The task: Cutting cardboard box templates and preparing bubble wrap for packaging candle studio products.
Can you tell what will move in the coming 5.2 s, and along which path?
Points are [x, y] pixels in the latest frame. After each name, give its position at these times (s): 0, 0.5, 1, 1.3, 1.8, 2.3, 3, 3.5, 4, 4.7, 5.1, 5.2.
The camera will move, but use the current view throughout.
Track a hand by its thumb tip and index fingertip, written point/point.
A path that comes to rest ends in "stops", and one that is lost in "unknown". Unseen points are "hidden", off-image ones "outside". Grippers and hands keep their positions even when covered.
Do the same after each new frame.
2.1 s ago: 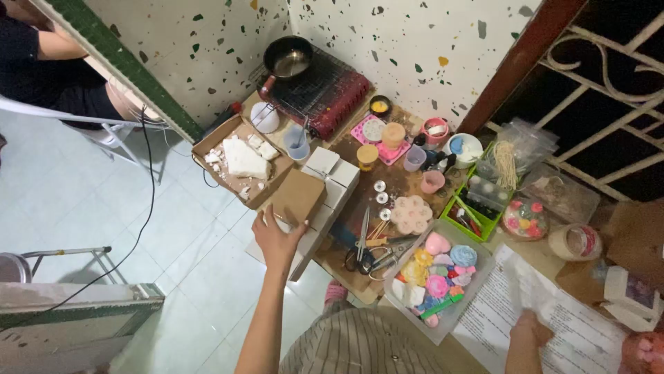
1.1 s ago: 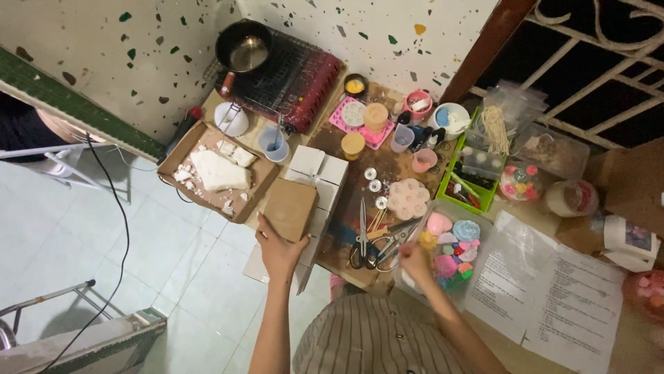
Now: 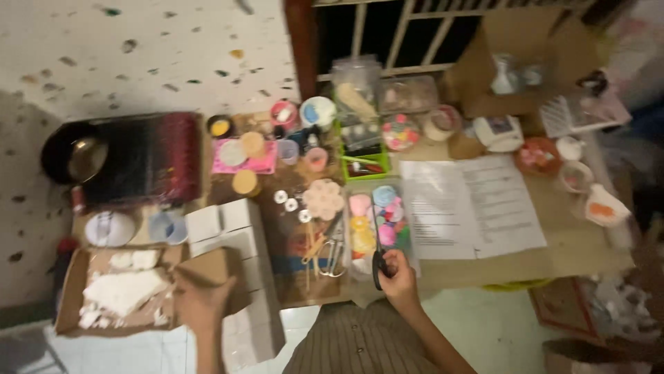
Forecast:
small brown cardboard box: [216, 275] [364, 268] [588, 228] [562, 228] [544, 223] [499, 223] [525, 221] [534, 224] [530, 213] [534, 231] [513, 241] [512, 242]
bundle of flat white box templates: [241, 278] [362, 255] [585, 240] [533, 236] [521, 232] [506, 233] stops
black-handled scissors: [379, 255] [555, 253] outside outside [634, 262] outside [636, 306] [596, 304] outside [612, 196] [619, 173] [626, 174]
left hand: [233, 283]/[169, 274] [375, 303]/[338, 221] [574, 262]/[586, 195] [545, 253]/[576, 200] [528, 249]/[552, 198] [541, 227]/[535, 210] [536, 233]/[548, 197] [525, 247]/[544, 195] [530, 234]/[534, 185] [521, 251]/[543, 207] [515, 293]/[533, 243] [510, 285]/[532, 244]
right hand: [376, 269]/[385, 259] [525, 268]/[534, 260] [630, 338]/[628, 329] [650, 316]/[603, 315] [604, 268]/[559, 265] [631, 282]/[584, 277] [602, 332]/[597, 299] [566, 319]/[557, 293] [646, 315]/[641, 282] [571, 228]/[559, 203] [575, 210]/[564, 189] [578, 209]/[568, 186]

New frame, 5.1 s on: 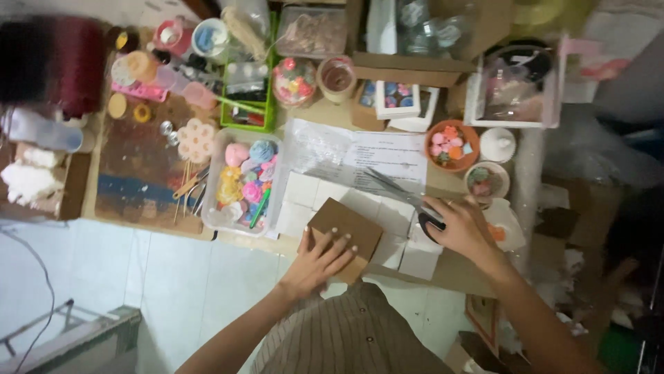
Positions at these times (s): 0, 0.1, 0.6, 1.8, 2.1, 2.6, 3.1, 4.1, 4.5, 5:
small brown cardboard box: [344, 237] [340, 238] [334, 160] [276, 150] [256, 160] [290, 156] [235, 217] [228, 253] [220, 246] [225, 227]
black-handled scissors: [415, 203] [394, 208] [349, 304] [274, 244] [262, 256] outside stops
left hand: [322, 287]/[355, 246] [325, 278]/[345, 247] [333, 187]/[300, 131] [232, 125]/[284, 136] [208, 132]/[279, 144] [252, 157]/[309, 175] [233, 262]/[215, 165] [253, 285]/[190, 222] [256, 278]/[186, 205] [264, 251]/[193, 190]
right hand: [426, 225]/[420, 198] [420, 226]/[415, 197] [390, 296]/[393, 268] [351, 238]/[365, 225] [355, 240]/[379, 229] [286, 243]/[312, 224] [270, 291]/[338, 212] [298, 238]/[309, 233] [297, 249]/[293, 255] [255, 316]/[249, 317]

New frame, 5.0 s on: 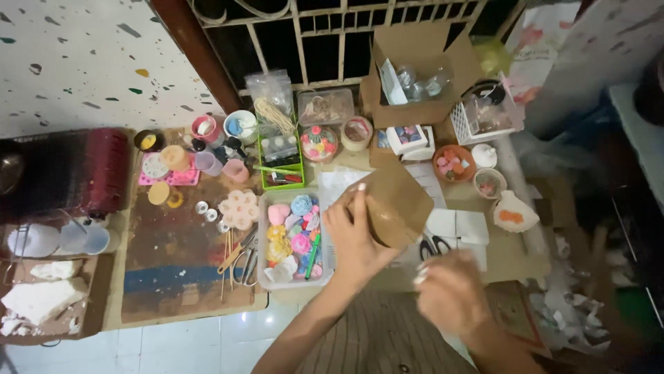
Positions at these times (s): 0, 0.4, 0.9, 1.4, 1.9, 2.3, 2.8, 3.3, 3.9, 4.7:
small brown cardboard box: [392, 204] [395, 191] [413, 210] [413, 214] [398, 215] [396, 214] [375, 220] [376, 215] [380, 210] [389, 215]
wooden-handled knife: [238, 250] [238, 250] [238, 250] [238, 250] [238, 250] [238, 250] [238, 250] [244, 245] [251, 251] [449, 271]
left hand: [404, 233]/[360, 182] [411, 225]/[356, 179] [423, 248]/[379, 198] [418, 254]/[383, 196] [409, 248]/[361, 199] [405, 243]/[374, 200] [373, 256]/[353, 212] [244, 250]/[235, 245] [254, 282]/[256, 275] [379, 240]/[385, 198]
right hand: [425, 282]/[427, 279] [390, 306]/[383, 306] [494, 196]/[505, 195] [450, 183]/[458, 181] [458, 211]/[465, 194] [390, 220]/[422, 183] [382, 238]/[387, 186] [391, 246]/[388, 187] [409, 259]/[409, 244] [458, 301]/[456, 275]

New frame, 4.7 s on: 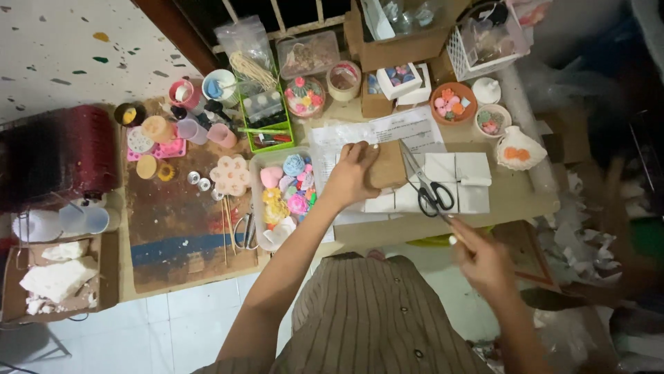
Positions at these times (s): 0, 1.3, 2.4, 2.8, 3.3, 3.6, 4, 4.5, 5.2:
small brown cardboard box: [382, 166] [382, 155] [381, 168] [372, 177] [384, 173] [384, 173] [384, 173] [389, 171] [390, 170]
black-handled scissors: [425, 185] [425, 185] [425, 185] [425, 185] [433, 184] [433, 185] [457, 244] [452, 223] [421, 216]
wooden-handled knife: [444, 216] [373, 178] [421, 134] [344, 130] [240, 228] [234, 226] [223, 231] stops
left hand: [373, 192]/[376, 148] [383, 188]/[348, 155] [382, 199]/[343, 167] [356, 195]/[332, 173] [245, 237]/[242, 242] [243, 237]/[232, 231] [380, 223]/[336, 182] [391, 205]/[351, 167] [389, 205]/[352, 165]
right hand: [458, 246]/[456, 220] [407, 201]/[394, 172] [439, 150]/[440, 139] [369, 159]/[368, 144] [444, 198]/[452, 188] [441, 208]/[450, 201] [474, 245]/[470, 256] [466, 226]/[478, 246] [431, 222]/[446, 237]

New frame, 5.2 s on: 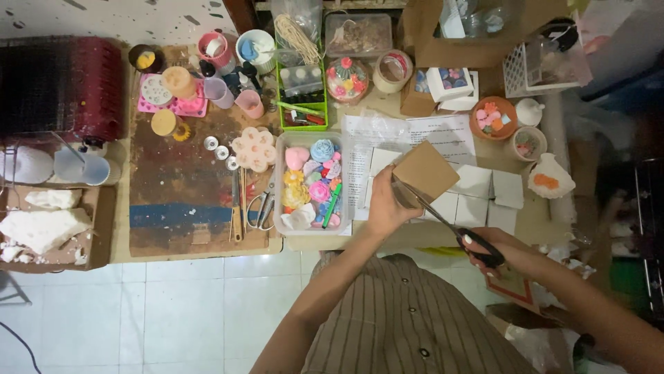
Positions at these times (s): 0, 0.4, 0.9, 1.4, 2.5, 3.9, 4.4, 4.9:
black-handled scissors: [454, 230] [453, 229] [452, 234] [455, 227] [454, 240] [458, 228] [356, 234] [231, 210]
left hand: [420, 211]/[391, 164] [419, 208]/[392, 163] [418, 211]/[393, 165] [417, 204]/[392, 162] [416, 208]/[394, 163] [417, 213]/[394, 165] [348, 219]/[356, 210] [245, 214]/[227, 220]
right hand: [464, 237]/[472, 253] [463, 239]/[465, 251] [464, 245]/[464, 254] [465, 232]/[470, 250] [461, 247]/[464, 268] [468, 231]/[470, 254] [378, 246]/[383, 229] [419, 202]/[430, 171]

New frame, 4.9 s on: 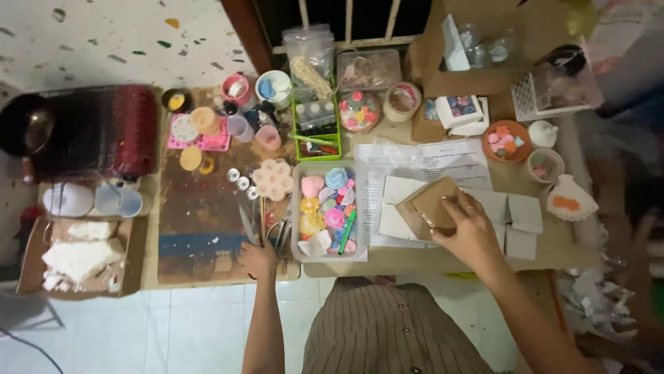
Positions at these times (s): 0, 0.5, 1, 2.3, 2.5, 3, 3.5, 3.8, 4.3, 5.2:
small brown cardboard box: [431, 209] [429, 204] [437, 197] [453, 204] [457, 201] [456, 202] [428, 203] [445, 155] [467, 122] [478, 154]
black-handled scissors: [253, 237] [264, 227] [267, 245] stops
bubble-wrapped jar with wooden lid: hidden hidden hidden [439, 209] [433, 208] [429, 208] [474, 204] [533, 188] [568, 203] [481, 207]
left hand: [267, 240]/[250, 246] [274, 237]/[255, 235] [419, 219]/[406, 189] [417, 195]/[411, 175] [440, 243]/[413, 178] [442, 254]/[418, 187] [438, 244]/[419, 188] [448, 198]/[424, 152] [463, 165]/[447, 136] [467, 214]/[453, 166]
right hand: [437, 228]/[446, 197] [434, 235]/[447, 194] [430, 222]/[452, 186] [447, 239]/[451, 230] [442, 228]/[447, 193] [432, 238]/[438, 190] [509, 218]/[519, 170] [586, 215]/[577, 192] [614, 230]/[617, 200] [537, 211]/[539, 174]

